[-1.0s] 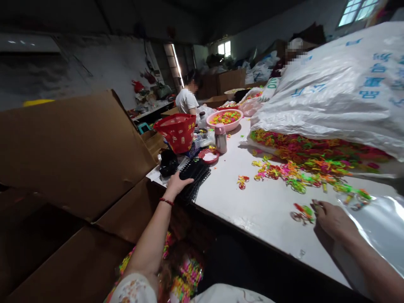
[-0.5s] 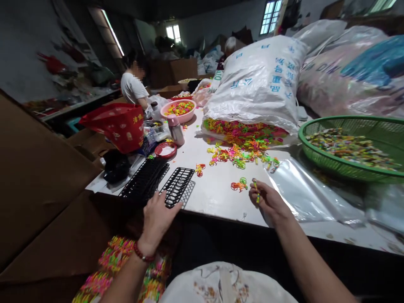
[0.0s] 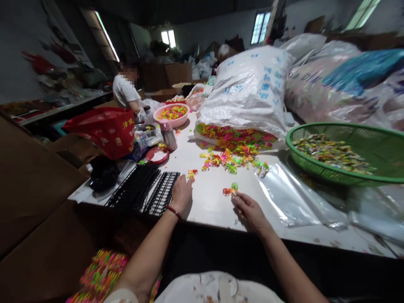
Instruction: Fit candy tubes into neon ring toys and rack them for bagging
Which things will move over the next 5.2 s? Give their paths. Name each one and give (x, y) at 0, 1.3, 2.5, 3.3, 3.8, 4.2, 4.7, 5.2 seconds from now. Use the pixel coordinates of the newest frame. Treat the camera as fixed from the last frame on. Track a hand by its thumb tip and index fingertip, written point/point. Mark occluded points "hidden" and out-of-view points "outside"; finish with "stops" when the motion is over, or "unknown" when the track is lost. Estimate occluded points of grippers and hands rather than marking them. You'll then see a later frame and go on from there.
yellow and red ring toy: (192, 175) (220, 212) (239, 201) stops
pink and yellow ring toy: hidden hidden (208, 168) (208, 207) (222, 214) (218, 212) (222, 215) (222, 216)
candy tube: (235, 198) (226, 210) (249, 203) stops
candy tube: hidden hidden hidden (232, 220) (227, 205) (232, 209) (227, 216) (228, 222)
left hand: (190, 182)/(188, 182) (217, 202)/(219, 212) (213, 171)/(209, 167) (211, 197)/(208, 202) (216, 201)/(222, 207) (213, 199)/(216, 206) (218, 204)/(219, 207) (219, 204)/(220, 210)
right hand: (233, 200)/(232, 197) (228, 215)/(224, 213) (255, 210)/(250, 197) (232, 210)/(229, 203) (223, 207)/(226, 198) (226, 214)/(228, 207) (226, 217)/(226, 214) (228, 216)/(225, 219)

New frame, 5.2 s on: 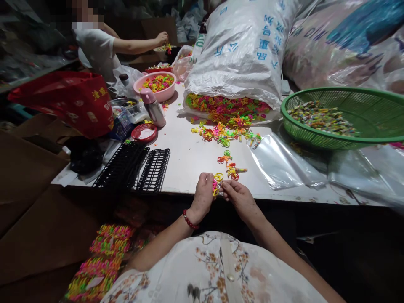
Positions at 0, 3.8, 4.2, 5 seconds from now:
green plastic basket: (346, 116) hidden (353, 117) (354, 112)
pink and yellow ring toy: (217, 184) (248, 166) stops
candy tube: (222, 189) (254, 178) stops
left hand: (213, 173)/(214, 178) (238, 132)/(239, 129) (219, 142)/(220, 142) (234, 161)/(237, 152)

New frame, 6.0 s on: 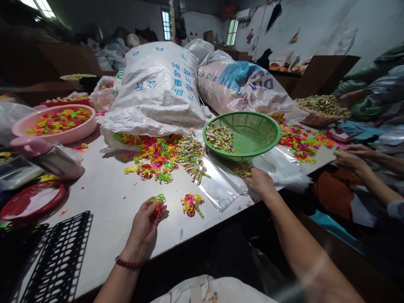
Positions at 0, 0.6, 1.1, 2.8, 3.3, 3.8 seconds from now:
orange and green ring toy: (158, 205) (156, 210) (148, 225) (160, 209) stops
green and yellow ring toy: hidden hidden hidden hidden (148, 192) (138, 216)
candy tube: hidden hidden (163, 222) (173, 207) stops
candy tube: hidden hidden hidden (189, 212) (189, 218) (182, 222)
left hand: (160, 203)/(157, 200) (151, 202)/(154, 204) (146, 211)/(150, 217) (158, 171)/(154, 177) (152, 182)/(149, 188) (169, 175)/(164, 173)
right hand: (246, 175)/(248, 175) (200, 195)/(201, 185) (157, 229)/(158, 226) (177, 214)/(176, 218) (175, 223)/(180, 230) (172, 226)/(175, 230)

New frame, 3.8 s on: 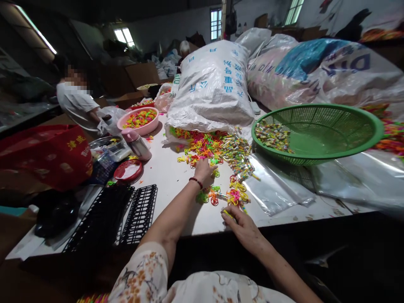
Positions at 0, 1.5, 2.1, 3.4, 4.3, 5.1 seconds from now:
lime and yellow ring toy: (213, 169) (217, 209) (214, 213) (200, 197) stops
pink ring toy: hidden hidden hidden (188, 160) (172, 178) (206, 198)
candy tube: (227, 214) (221, 203) (217, 208) (203, 209) stops
candy tube: hidden hidden hidden (241, 188) (215, 200) (206, 210)
left hand: (216, 168)/(212, 166) (213, 198)/(216, 199) unknown
right hand: (223, 213)/(223, 218) (220, 205)/(220, 202) (219, 212)/(216, 209) (240, 192)/(238, 186) (214, 204)/(211, 200) (210, 212)/(202, 206)

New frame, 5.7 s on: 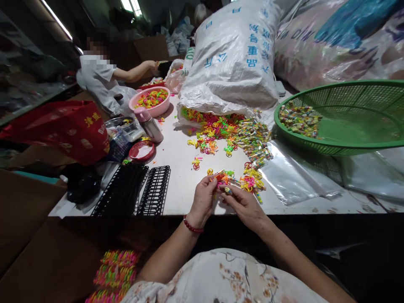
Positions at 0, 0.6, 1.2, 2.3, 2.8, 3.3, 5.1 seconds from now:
pink ring toy: (218, 185) (220, 193) (221, 198) (223, 188) (223, 188) (223, 188) hidden
left hand: (220, 179)/(219, 178) (218, 175)/(216, 177) (220, 179)/(218, 178) (201, 161)/(198, 160) (202, 146)/(205, 146) (194, 126)/(194, 129) unknown
right hand: (223, 194)/(217, 188) (226, 192)/(224, 194) (226, 197)/(228, 207) (232, 189)/(226, 182) unknown

